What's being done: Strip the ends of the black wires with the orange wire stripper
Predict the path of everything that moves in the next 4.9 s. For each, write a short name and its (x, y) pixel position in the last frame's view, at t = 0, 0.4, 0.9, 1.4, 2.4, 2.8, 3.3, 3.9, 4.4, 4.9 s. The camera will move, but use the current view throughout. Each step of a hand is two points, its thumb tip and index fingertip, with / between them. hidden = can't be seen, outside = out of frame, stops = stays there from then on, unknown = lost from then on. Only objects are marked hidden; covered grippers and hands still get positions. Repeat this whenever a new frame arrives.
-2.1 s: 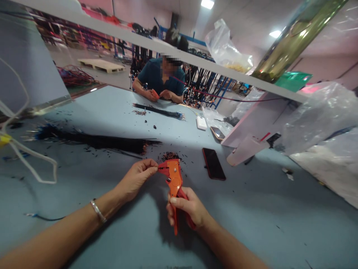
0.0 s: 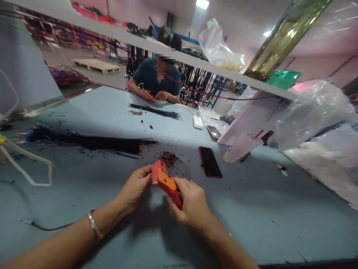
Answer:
orange wire stripper: (167, 184) (167, 185) (168, 182) (168, 178) (187, 179) (173, 194) (171, 189) (166, 186) (163, 189) (163, 190)
black wire with blue tip: (71, 222) (75, 222) (80, 220) (76, 222) (73, 211) (72, 210) (71, 210) (76, 212) (80, 207) (80, 207)
right hand: (178, 197)/(177, 181) (179, 196)/(177, 178) (182, 192)/(179, 182) (182, 189)/(181, 183) (193, 194)/(191, 190) (190, 200)/(184, 184) (190, 196)/(185, 180) (174, 198)/(177, 176) (174, 199)/(176, 179) (173, 199)/(175, 180)

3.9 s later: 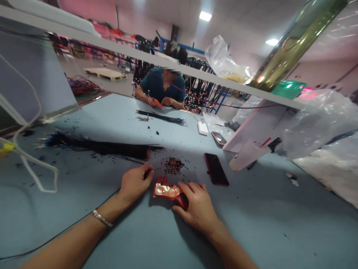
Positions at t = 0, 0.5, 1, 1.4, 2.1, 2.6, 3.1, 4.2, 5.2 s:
orange wire stripper: (172, 192) (170, 195) (170, 196) (169, 195) (193, 176) (181, 184) (182, 185) (184, 181) (181, 185)
left hand: (159, 169)/(159, 171) (158, 169)/(158, 171) (157, 168)/(158, 170) (158, 167)/(160, 167) (159, 163)/(161, 164) (163, 168)/(165, 171) (162, 167)/(164, 171) unknown
right hand: (181, 205)/(184, 183) (181, 206)/(182, 185) (180, 205)/(182, 186) (181, 205)/(182, 186) (205, 179)/(191, 178) (193, 198)/(181, 188) (194, 199)/(182, 189) (195, 197)/(182, 186) (195, 187)/(180, 190)

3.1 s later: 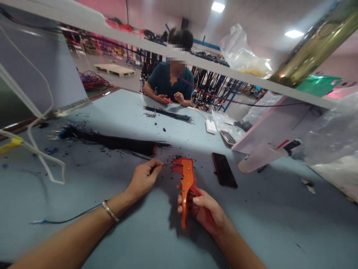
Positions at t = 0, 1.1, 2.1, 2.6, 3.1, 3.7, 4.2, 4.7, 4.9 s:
orange wire stripper: (188, 183) (190, 179) (187, 183) (192, 180) (198, 185) (195, 189) (189, 193) (193, 183) (199, 180)
black wire with blue tip: (96, 207) hidden (97, 202) (100, 201) stops
right hand: (200, 198)/(187, 187) (202, 196)/(188, 184) (202, 186)/(186, 187) (204, 193)/(189, 181) (200, 206)/(194, 181) (194, 208)/(188, 188) (192, 211)/(185, 191) (199, 204)/(188, 185) (204, 198)/(194, 180)

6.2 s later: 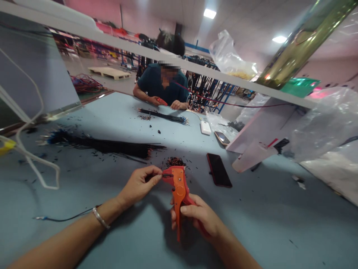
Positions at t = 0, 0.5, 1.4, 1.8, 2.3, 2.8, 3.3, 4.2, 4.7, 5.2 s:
orange wire stripper: (180, 193) (181, 193) (182, 194) (180, 193) (180, 193) (180, 193) (194, 182) (175, 196) (174, 192) (174, 190)
black wire with blue tip: (91, 208) (91, 210) (90, 212) (91, 210) (91, 211) (92, 210) (90, 210) (90, 218) (91, 220) (90, 221)
left hand: (169, 174)/(168, 177) (168, 173)/(169, 177) (168, 173)/(169, 177) (169, 174)/(168, 178) (168, 174)/(169, 178) (168, 174)/(167, 178) (166, 169)/(164, 174) (174, 177)/(172, 182) (181, 187)/(180, 188) (181, 188)/(182, 188)
right hand: (187, 208)/(181, 203) (185, 209)/(182, 205) (184, 206)/(184, 208) (183, 204)/(184, 207) (182, 204)/(183, 210) (181, 203)/(184, 211) (197, 191)/(191, 192) (185, 207)/(183, 189) (186, 200)/(185, 183) (187, 198)/(185, 188)

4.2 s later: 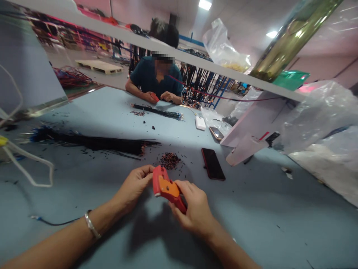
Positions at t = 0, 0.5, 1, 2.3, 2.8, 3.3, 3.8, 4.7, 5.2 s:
orange wire stripper: (169, 191) (168, 188) (169, 186) (188, 174) (182, 180) (159, 193) (157, 176) (187, 191) (174, 173)
black wire with blue tip: (78, 218) (80, 220) (79, 221) (44, 235) (77, 205) (76, 208) (76, 208) (79, 203) (79, 202)
left hand: (168, 173)/(166, 178) (175, 183)/(175, 183) (175, 184)/(176, 184) (155, 161)/(158, 162) (151, 162)/(152, 162) (148, 157)/(152, 155) stops
right hand: (179, 201)/(178, 184) (180, 195)/(179, 179) (182, 193)/(180, 183) (195, 182)/(188, 181) (192, 180)/(180, 185) (171, 189)/(159, 201) (166, 172)/(160, 181) (192, 204)/(196, 201) (185, 186)/(186, 168)

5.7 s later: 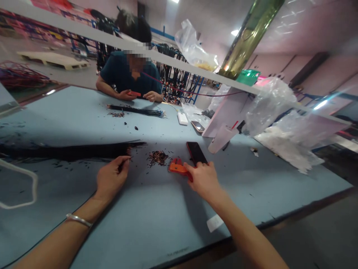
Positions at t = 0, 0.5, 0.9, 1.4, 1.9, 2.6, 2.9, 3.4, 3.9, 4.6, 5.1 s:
orange wire stripper: (182, 170) (192, 177) (179, 161) (168, 179) (160, 185) (163, 156) (140, 158) (162, 164) (162, 160) (182, 164) (174, 177)
black wire with blue tip: (64, 221) (63, 221) (62, 219) (62, 220) (61, 222) (61, 222) (58, 224) (61, 222) (60, 220) (69, 217) (75, 217)
left hand: (134, 159)/(137, 157) (134, 160)/(137, 157) (133, 159)/(136, 157) (135, 160)/(138, 158) (136, 160)/(139, 158) (136, 160)/(139, 158) (121, 154)/(124, 152) (126, 155)/(129, 154) (128, 155)/(131, 154) (146, 163)/(150, 161) (151, 167)/(153, 168)
right hand: (195, 176)/(191, 162) (205, 183)/(200, 169) (191, 169)/(188, 157) (181, 186)/(178, 170) (179, 185)/(170, 175) (175, 155)/(168, 152) (156, 157)/(150, 152) (177, 162)/(169, 157) (179, 153)/(170, 154) (192, 165)/(181, 162) (183, 197)/(171, 177)

